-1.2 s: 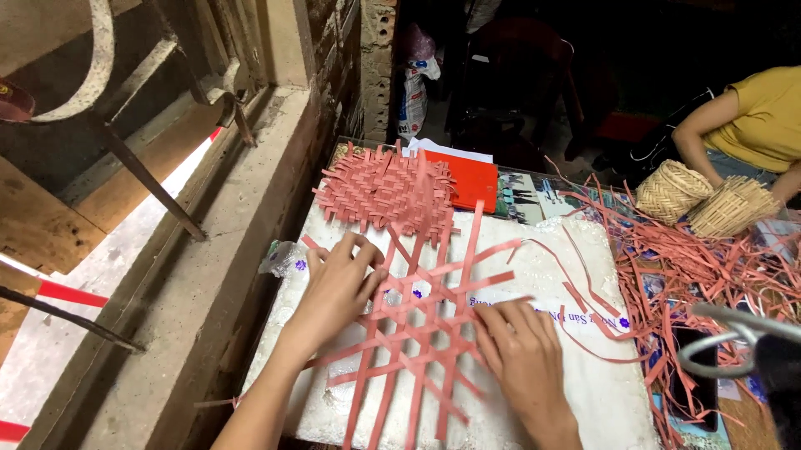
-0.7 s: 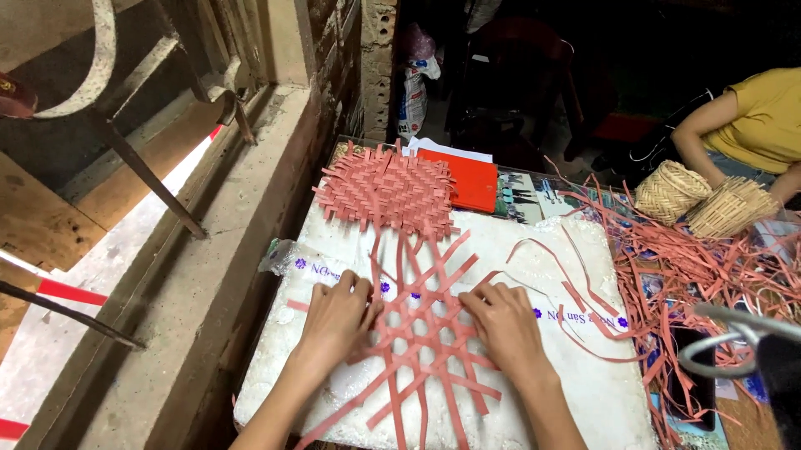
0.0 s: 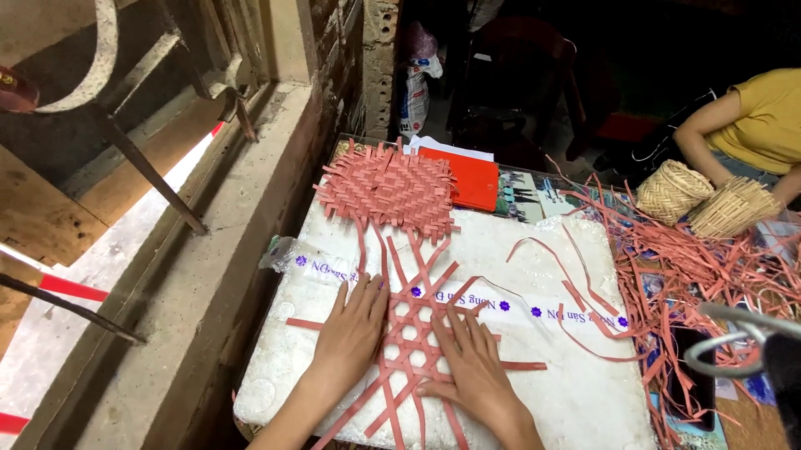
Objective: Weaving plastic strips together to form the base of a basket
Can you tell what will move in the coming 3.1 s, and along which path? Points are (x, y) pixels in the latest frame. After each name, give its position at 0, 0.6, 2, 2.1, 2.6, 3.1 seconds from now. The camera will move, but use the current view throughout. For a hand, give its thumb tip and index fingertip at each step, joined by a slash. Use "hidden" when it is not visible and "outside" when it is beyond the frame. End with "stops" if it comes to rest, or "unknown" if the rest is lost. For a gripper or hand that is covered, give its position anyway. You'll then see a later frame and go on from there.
left hand: (377, 326)/(387, 287) (387, 335)/(382, 299) (449, 322)/(457, 286) stops
right hand: (414, 389)/(435, 313) (417, 389)/(430, 312) (591, 323)/(590, 308) (651, 282)/(645, 277) (628, 272)/(619, 260) (640, 271)/(635, 272)

